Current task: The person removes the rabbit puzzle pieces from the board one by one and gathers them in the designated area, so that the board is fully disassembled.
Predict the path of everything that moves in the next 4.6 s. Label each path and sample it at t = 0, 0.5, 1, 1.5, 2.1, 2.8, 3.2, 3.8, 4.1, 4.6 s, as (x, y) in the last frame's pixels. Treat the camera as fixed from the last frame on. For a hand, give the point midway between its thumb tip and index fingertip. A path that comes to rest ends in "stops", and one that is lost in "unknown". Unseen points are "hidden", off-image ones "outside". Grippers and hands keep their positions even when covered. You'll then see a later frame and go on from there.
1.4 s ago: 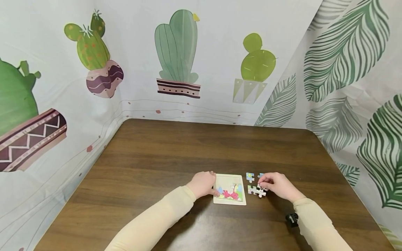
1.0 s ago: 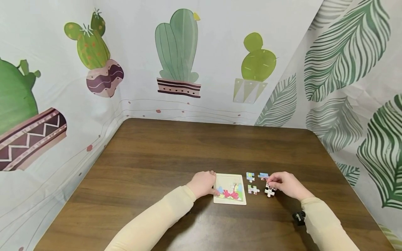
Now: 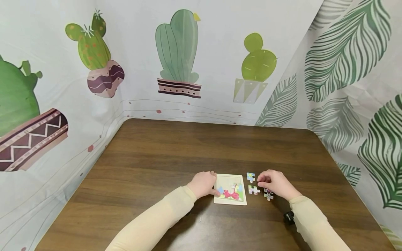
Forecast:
right hand: (259, 185) (236, 187) (233, 190) stops

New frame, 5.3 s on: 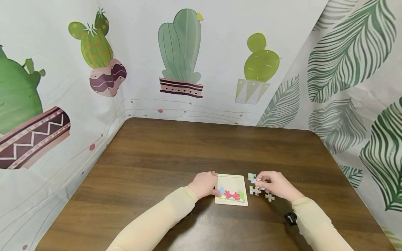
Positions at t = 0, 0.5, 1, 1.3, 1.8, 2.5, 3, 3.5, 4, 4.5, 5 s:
white, yellow and blue edge puzzle piece: (259, 184) (273, 192) (288, 196) stops
right hand: (258, 185) (272, 190) (285, 195) (285, 196) (286, 197) (262, 188) (238, 187) (221, 190) stops

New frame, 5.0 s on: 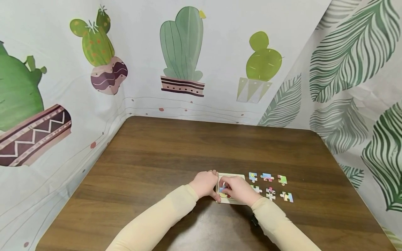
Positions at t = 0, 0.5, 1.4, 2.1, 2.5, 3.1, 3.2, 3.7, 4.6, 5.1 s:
blue and yellow corner puzzle piece: (223, 190) (224, 191) (238, 195) (258, 202) stops
right hand: (222, 190) (224, 187) (238, 189) (259, 197) (258, 198) (253, 195) (250, 194) (232, 193) stops

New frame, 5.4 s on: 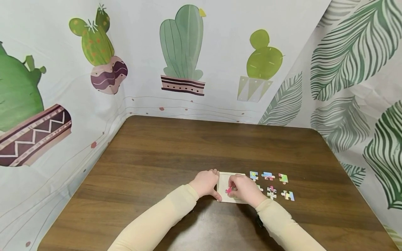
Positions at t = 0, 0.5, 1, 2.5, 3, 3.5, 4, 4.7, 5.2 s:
red-pink edge puzzle piece: (231, 191) (230, 192) (234, 192) (278, 203) stops
right hand: (231, 192) (230, 191) (233, 189) (276, 201) (276, 203) (269, 197) (249, 193) (239, 193) (239, 194)

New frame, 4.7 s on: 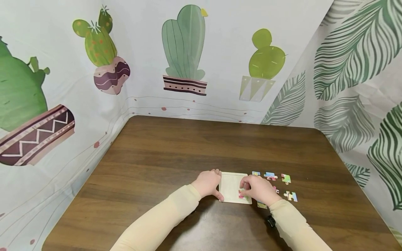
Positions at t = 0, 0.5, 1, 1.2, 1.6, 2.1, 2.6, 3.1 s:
green and pink corner puzzle piece: (243, 195) (243, 194) (244, 196) (244, 197) (245, 195) (253, 195) (269, 200) hidden
right hand: (241, 193) (241, 194) (242, 195) (243, 193) (244, 190) (253, 190) (270, 194) unknown

